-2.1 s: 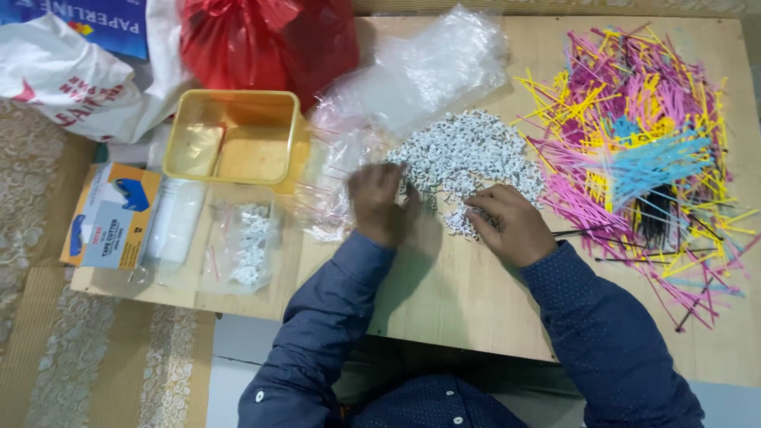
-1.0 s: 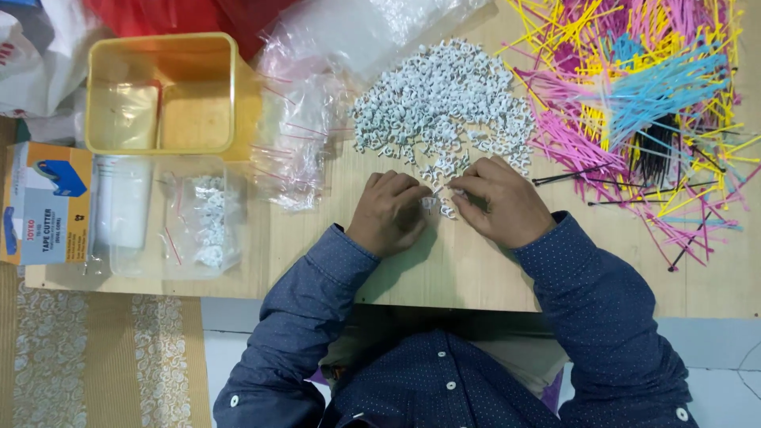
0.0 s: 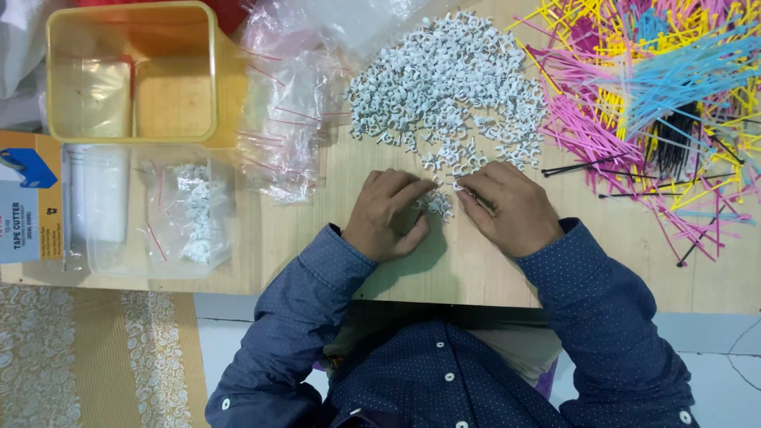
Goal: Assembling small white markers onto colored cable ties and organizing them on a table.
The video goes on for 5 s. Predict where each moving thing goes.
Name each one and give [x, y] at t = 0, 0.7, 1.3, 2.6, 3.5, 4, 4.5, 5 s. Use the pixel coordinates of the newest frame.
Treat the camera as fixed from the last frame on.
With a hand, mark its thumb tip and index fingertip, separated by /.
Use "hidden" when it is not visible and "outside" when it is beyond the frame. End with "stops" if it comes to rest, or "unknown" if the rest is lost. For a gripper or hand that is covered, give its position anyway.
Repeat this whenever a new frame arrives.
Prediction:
left hand: [427, 217]/[432, 190] [434, 213]/[424, 191] [428, 212]/[425, 200] [420, 225]/[428, 189] [437, 171]/[438, 168] [431, 203]/[429, 194] [425, 226]/[428, 188] [420, 213]/[420, 179]
right hand: [460, 193]/[460, 184] [452, 203]/[446, 197] [444, 208]/[443, 195] [447, 215]/[432, 194] [456, 174]/[459, 168] [462, 201]/[466, 180] [451, 205]/[445, 195] [457, 188]/[447, 180]

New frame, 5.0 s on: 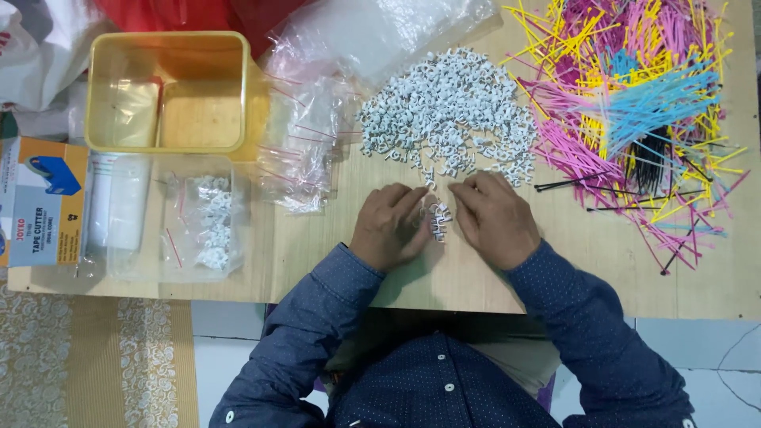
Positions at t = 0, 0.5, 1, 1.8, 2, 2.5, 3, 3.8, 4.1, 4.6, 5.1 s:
small clear zip bag: hidden hidden hidden hidden hidden hidden hidden [363, 123] [422, 196] [425, 208] [431, 205]
left hand: [426, 222]/[427, 191] [433, 184]/[428, 177] [419, 185]/[421, 179] [421, 216]/[421, 202] [419, 233]/[421, 205] [343, 150]/[337, 124] [334, 131]/[338, 107] [373, 151]/[378, 143] [421, 195]/[426, 184] [435, 205]/[428, 210] [432, 217]/[421, 223]
right hand: [460, 200]/[451, 192] [442, 174]/[444, 169] [435, 175]/[433, 169] [451, 203]/[445, 194] [461, 214]/[446, 195] [457, 208]/[444, 197] [463, 204]/[452, 199] [447, 211]/[437, 202] [430, 207]/[430, 181] [430, 219]/[425, 193] [447, 212]/[440, 202]

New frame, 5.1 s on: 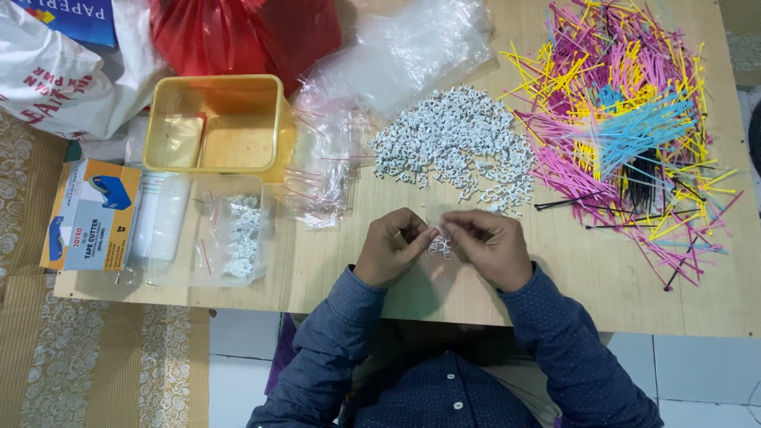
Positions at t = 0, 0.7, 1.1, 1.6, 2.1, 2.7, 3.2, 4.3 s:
small clear zip bag: [434, 221] [425, 231] [401, 219] [392, 222] [391, 227] [423, 231] [436, 228] [430, 229]
small handful of white clips: [439, 246] [439, 246] [439, 246] [428, 240] [447, 229] [472, 215] [460, 208] [429, 234]
left hand: [436, 232]/[426, 238] [443, 238]/[439, 196] [420, 221]/[398, 179] [411, 227]/[385, 180] [417, 232]/[395, 190] [443, 240]/[427, 200] [455, 237]/[438, 201] [446, 237]/[433, 200]
right hand: [449, 227]/[442, 218] [441, 219]/[442, 215] [452, 224]/[454, 211] [409, 247]/[431, 216] [418, 231]/[434, 237] [474, 173]/[466, 198] [497, 170]/[461, 192] [439, 204]/[439, 190]

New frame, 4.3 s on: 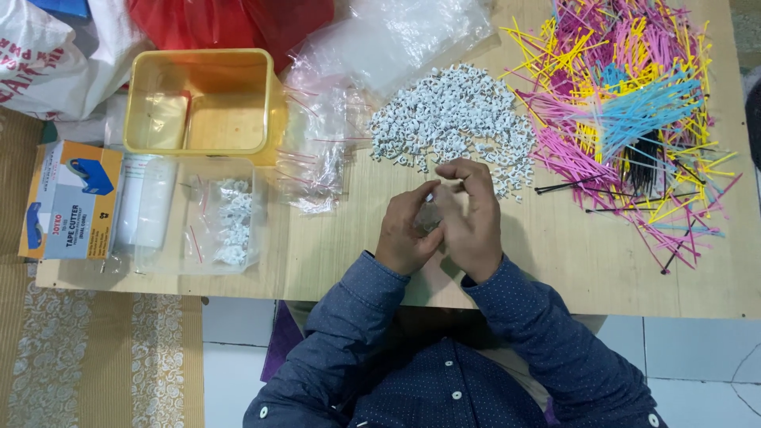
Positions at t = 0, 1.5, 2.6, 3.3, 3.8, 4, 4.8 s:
small clear zip bag: [430, 213] [389, 207] [405, 212] [416, 212] [411, 211] [407, 208] [405, 206]
small handful of white clips: [429, 218] [386, 212] [400, 217] [408, 218] [406, 215] [400, 214] [399, 210]
left hand: [447, 221]/[433, 183] [413, 201]/[387, 170] [428, 210]/[405, 177] [438, 219]/[417, 180] [434, 219]/[413, 183] [431, 216]/[407, 176] [423, 211]/[398, 176]
right hand: [442, 186]/[441, 172] [436, 231]/[451, 197] [438, 206]/[451, 211] [421, 171]/[426, 189] [422, 173]/[422, 181] [446, 184]/[447, 187] [463, 220]/[460, 196]

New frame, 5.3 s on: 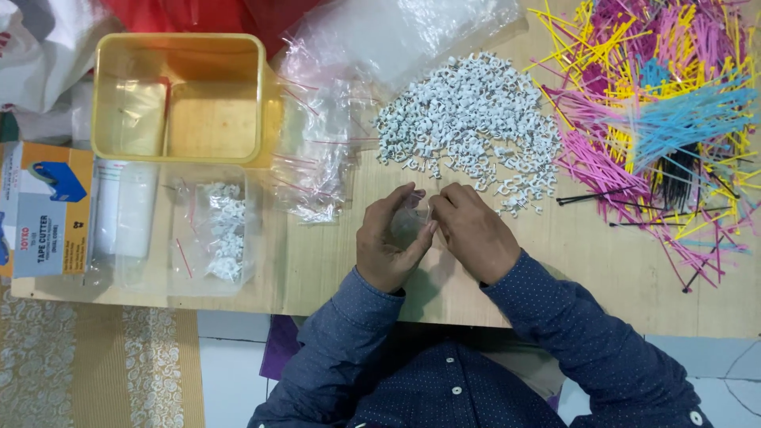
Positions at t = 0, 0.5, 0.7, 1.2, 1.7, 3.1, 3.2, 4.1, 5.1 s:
small clear zip bag: [409, 221] [414, 222] [416, 226] [417, 224] [420, 223] [438, 197] [436, 196] [404, 212] [217, 264]
small handful of white clips: [405, 226] [410, 228] [409, 232] [410, 230] [412, 230] [431, 206] [430, 204] [399, 219] [219, 271]
left hand: [433, 225]/[409, 185] [437, 231]/[418, 189] [439, 231]/[418, 189] [440, 230]/[420, 190] [442, 231]/[420, 189] [430, 221]/[423, 190] [427, 219]/[422, 191] [402, 232]/[387, 200] [215, 267]/[184, 258]
right hand: [443, 216]/[430, 207] [431, 216]/[420, 200] [453, 214]/[440, 196] [480, 192]/[480, 181] [462, 195]/[455, 192] [456, 190]/[459, 165] [453, 189]/[454, 166] [415, 207]/[412, 195] [261, 212]/[256, 205]

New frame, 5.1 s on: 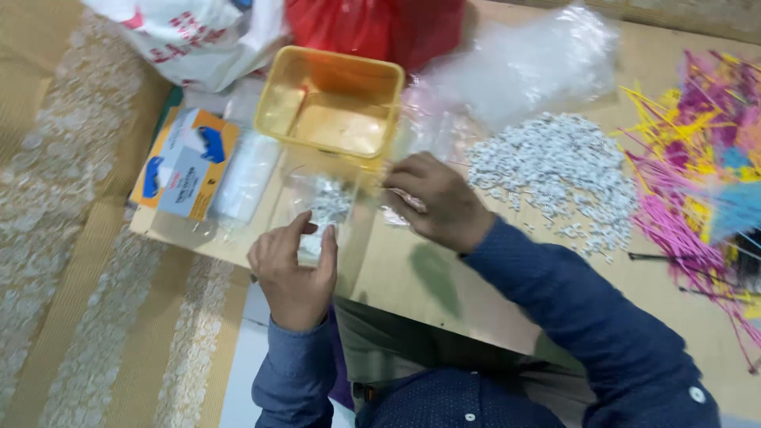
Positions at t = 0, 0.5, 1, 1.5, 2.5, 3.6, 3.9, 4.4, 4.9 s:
large pile of white clips: [553, 172] [553, 172] [557, 161] [549, 166] [536, 160] stops
bunch of blue cable ties: [737, 202] [737, 202] [737, 202] [737, 202] [737, 202] outside outside outside outside
left hand: [330, 231]/[311, 217] [490, 258]/[484, 239] [540, 196]/[542, 172] [543, 206]/[549, 163] [701, 248]/[711, 191] outside outside outside outside
right hand: [384, 193]/[382, 186] [569, 280]/[571, 247] [566, 199]/[575, 183] [552, 197]/[572, 163] outside outside outside outside outside

